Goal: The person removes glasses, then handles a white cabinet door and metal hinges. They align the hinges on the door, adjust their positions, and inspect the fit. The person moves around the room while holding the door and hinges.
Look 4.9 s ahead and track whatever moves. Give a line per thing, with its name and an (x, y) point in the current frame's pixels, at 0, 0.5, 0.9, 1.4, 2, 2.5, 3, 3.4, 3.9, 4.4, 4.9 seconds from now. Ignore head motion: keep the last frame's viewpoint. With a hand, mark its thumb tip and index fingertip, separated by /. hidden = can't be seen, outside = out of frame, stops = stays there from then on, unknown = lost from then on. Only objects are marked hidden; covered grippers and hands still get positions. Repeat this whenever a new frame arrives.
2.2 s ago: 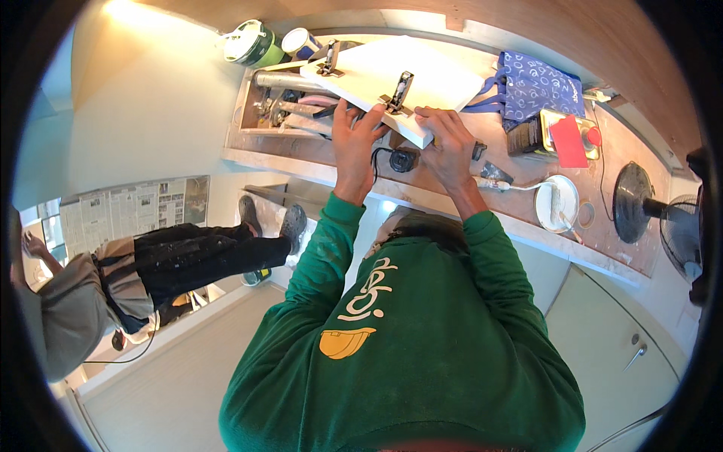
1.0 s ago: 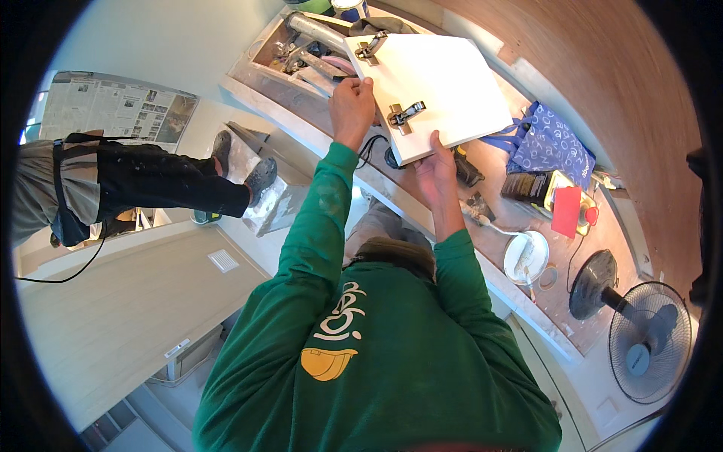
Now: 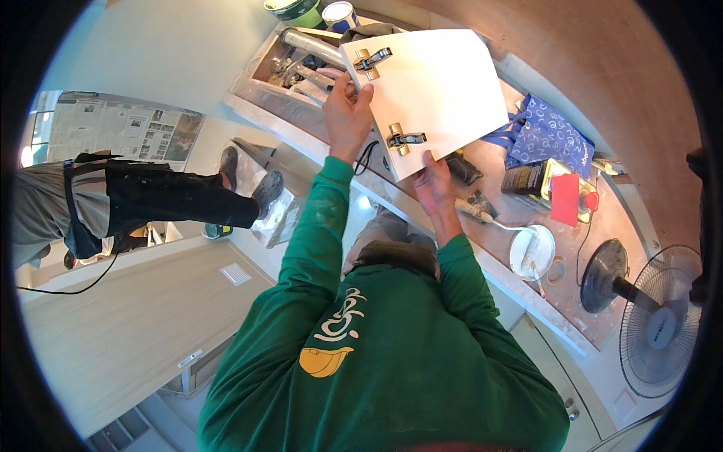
white cabinet door with hinges: (429, 95) (424, 103) (423, 109) (422, 115) stops
left hand: (368, 84)/(363, 76) (355, 104)/(354, 91) (341, 99)/(354, 113) (364, 132)/(352, 113) (375, 149)/(355, 121) (360, 136)/(356, 135) (362, 138)/(364, 134) (349, 119)/(359, 120) (353, 118)/(363, 131) (356, 118)/(353, 114) (328, 89)/(348, 110)
right hand: (428, 150)/(423, 139) (429, 159)/(422, 151) (429, 168)/(421, 161) (430, 170)/(423, 164) (432, 169)/(425, 165) (435, 167)/(426, 163) (433, 168)/(426, 166) (436, 167)/(426, 164) stops

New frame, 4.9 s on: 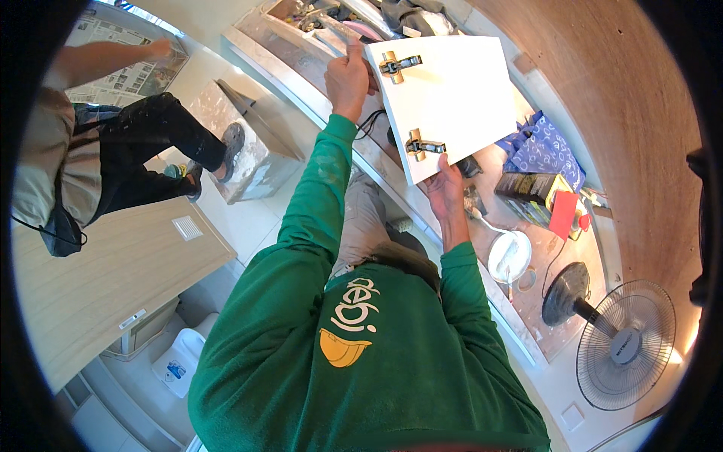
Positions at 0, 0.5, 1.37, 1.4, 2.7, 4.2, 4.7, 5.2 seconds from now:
left hand: (359, 41)/(370, 69) (407, 164)/(389, 134) (410, 168)/(399, 145) (408, 166)/(398, 146) (413, 175)/(402, 155) (399, 137)/(400, 143) (394, 126)/(399, 143) (412, 173)/(396, 144)

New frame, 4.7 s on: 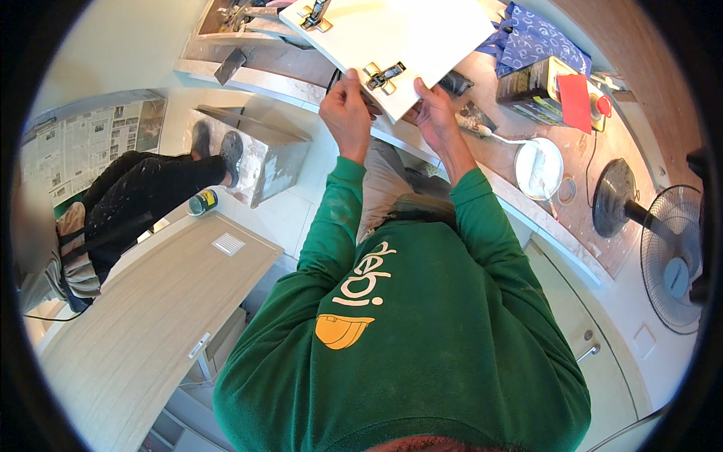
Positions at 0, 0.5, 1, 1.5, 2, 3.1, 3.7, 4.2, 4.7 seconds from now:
white cabinet door with hinges: (395, 32) (396, 32) (394, 31) (394, 31) (394, 30) (394, 26) (395, 30) (396, 23) outside
left hand: (351, 72)/(367, 87) (392, 111)/(365, 89) (358, 79)/(367, 96) (367, 86)/(357, 86) (357, 79)/(356, 85) (292, 21)/(288, 20) (303, 57)/(306, 52) (345, 54)/(369, 37) outside
right hand: (417, 78)/(409, 75) (416, 79)/(408, 77) (417, 77)/(409, 76) (417, 78)/(409, 77) (416, 79)/(408, 78) (420, 81)/(411, 81) (422, 77)/(413, 77) (433, 65)/(421, 63) (481, 15)/(465, 9)

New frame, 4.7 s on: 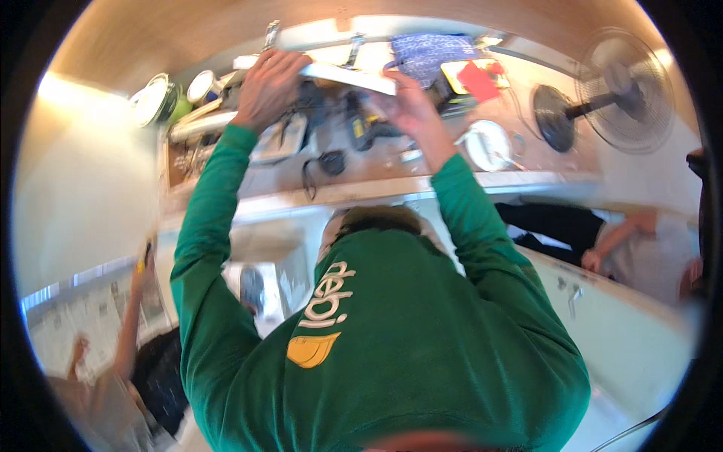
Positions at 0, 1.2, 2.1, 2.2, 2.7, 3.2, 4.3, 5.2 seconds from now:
white cabinet door with hinges: (328, 70) (477, 143) (448, 158) (448, 155) (471, 167) (473, 170) (476, 172) (473, 179)
left hand: (293, 77)/(306, 60) (405, 133)/(410, 76) (412, 160)/(415, 134) (401, 161)/(410, 136) (463, 156)/(488, 137) (484, 153)/(505, 134) (499, 154)/(523, 146) (521, 159)/(519, 150)
right hand: (383, 69)/(369, 71) (550, 167)/(566, 120) (492, 155)/(494, 131) (492, 156)/(493, 132) (477, 148)/(473, 129) (477, 149)/(471, 129) (474, 147)/(472, 124) (469, 151)/(469, 133)

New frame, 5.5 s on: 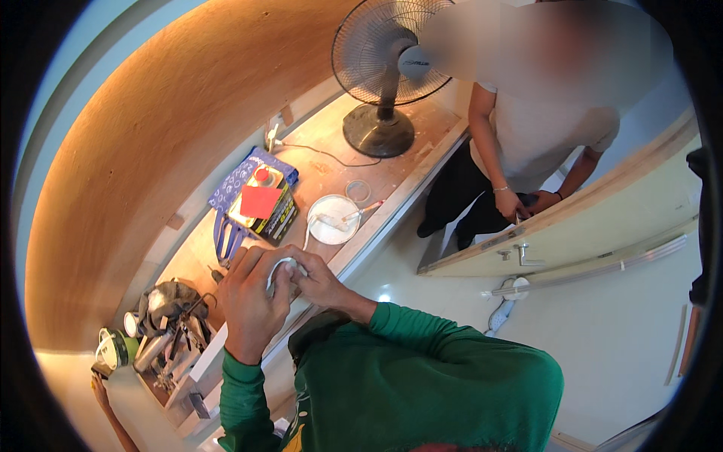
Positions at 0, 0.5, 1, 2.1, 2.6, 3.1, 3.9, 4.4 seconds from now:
white cabinet door with hinges: (271, 305) (239, 334) (244, 314) (262, 293) (278, 295) (274, 294) (246, 311) (248, 302)
left hand: (283, 269)/(285, 256) (299, 260)/(292, 253) (284, 273)/(286, 252) (256, 275)/(246, 257) (271, 267)/(255, 271) (264, 278)/(258, 260) (274, 267)/(239, 278) (231, 304)/(221, 291)
right hand: (280, 271)/(271, 256) (290, 267)/(283, 263) (283, 264)/(275, 249) (275, 248)/(262, 239) (284, 250)/(275, 252) (269, 256)/(266, 249) (277, 242)/(277, 242) (267, 244)/(267, 238)

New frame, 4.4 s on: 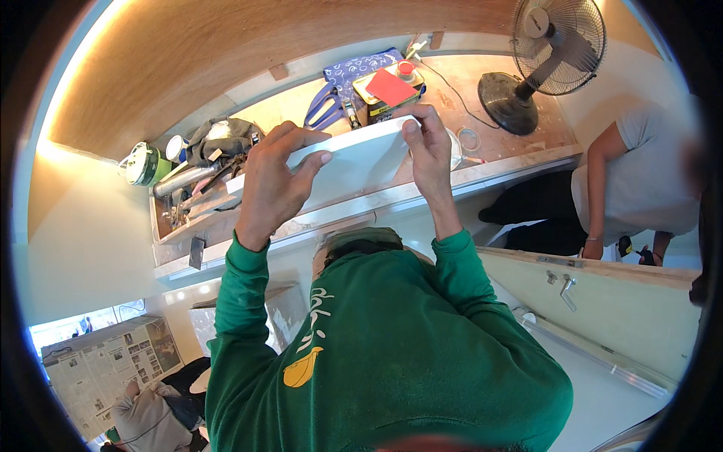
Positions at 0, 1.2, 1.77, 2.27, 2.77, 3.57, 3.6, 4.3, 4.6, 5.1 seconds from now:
white cabinet door with hinges: (343, 165) (339, 162) (330, 164) (333, 168) (324, 170) (313, 186) (311, 185) (312, 182) stops
left hand: (327, 157)/(323, 139) (297, 162)/(287, 146) (277, 159)/(275, 142) (362, 151)/(314, 137) (254, 183)/(241, 156) (273, 186)/(261, 164) (273, 185)/(261, 163) (274, 183)/(263, 161) stops
right hand: (399, 122)/(397, 119) (417, 116)/(394, 111) (415, 111)/(398, 107) (415, 116)/(397, 110) (405, 115)/(393, 104) (298, 174)/(294, 149) (312, 166)/(302, 144) (337, 156)/(341, 136) (325, 159)/(341, 136) (337, 155)/(337, 135)

